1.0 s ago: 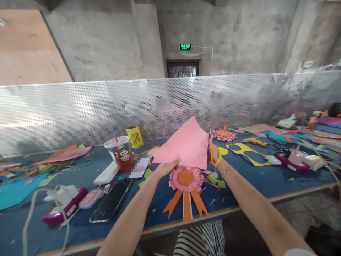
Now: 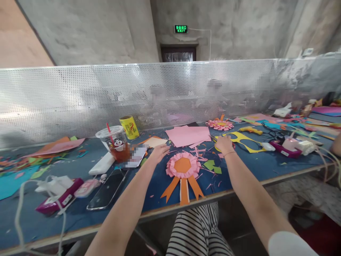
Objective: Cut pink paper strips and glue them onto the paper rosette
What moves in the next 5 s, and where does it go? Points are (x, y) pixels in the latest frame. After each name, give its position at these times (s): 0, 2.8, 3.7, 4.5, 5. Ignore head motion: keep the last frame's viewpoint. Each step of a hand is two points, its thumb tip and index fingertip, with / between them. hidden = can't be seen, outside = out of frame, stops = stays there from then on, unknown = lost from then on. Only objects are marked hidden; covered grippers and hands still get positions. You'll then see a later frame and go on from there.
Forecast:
yellow hot glue gun: (251, 130) (214, 117) (201, 134) stops
right hand: (216, 143)/(219, 140) (214, 126)/(214, 120) (200, 140)/(205, 134) (203, 137)/(206, 135) (203, 137)/(205, 135)

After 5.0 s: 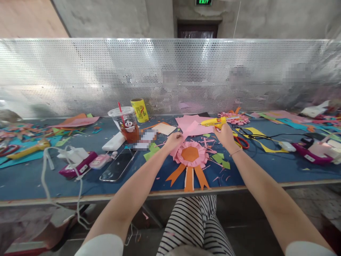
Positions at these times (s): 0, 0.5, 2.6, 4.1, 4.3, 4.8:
yellow hot glue gun: (215, 122) (219, 119) (216, 121) (236, 133) stops
pink paper strip: (185, 135) hidden (184, 135) (184, 127) (183, 130) (181, 131)
right hand: (214, 128)/(217, 126) (216, 126)/(218, 126) (217, 128)/(216, 125) (188, 151)/(183, 150) (188, 152)/(184, 153) (188, 150)/(186, 151)

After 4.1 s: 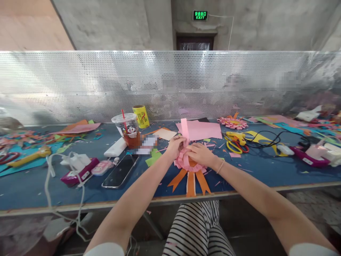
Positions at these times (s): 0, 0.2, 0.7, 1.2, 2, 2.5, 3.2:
pink paper strip: (185, 132) (184, 135) (182, 136) (192, 141) (194, 144) stops
left hand: (187, 140)/(184, 139) (187, 139)/(184, 137) (186, 135)/(184, 138) (193, 141)/(193, 143) (193, 146)/(194, 147) (192, 148)/(193, 151) (192, 149)/(195, 151)
right hand: (190, 155)/(184, 155) (190, 156)/(186, 157) (190, 155)/(187, 155) (195, 141)/(195, 145) (196, 141)/(196, 143) (195, 141)/(199, 140) (195, 142)/(199, 143)

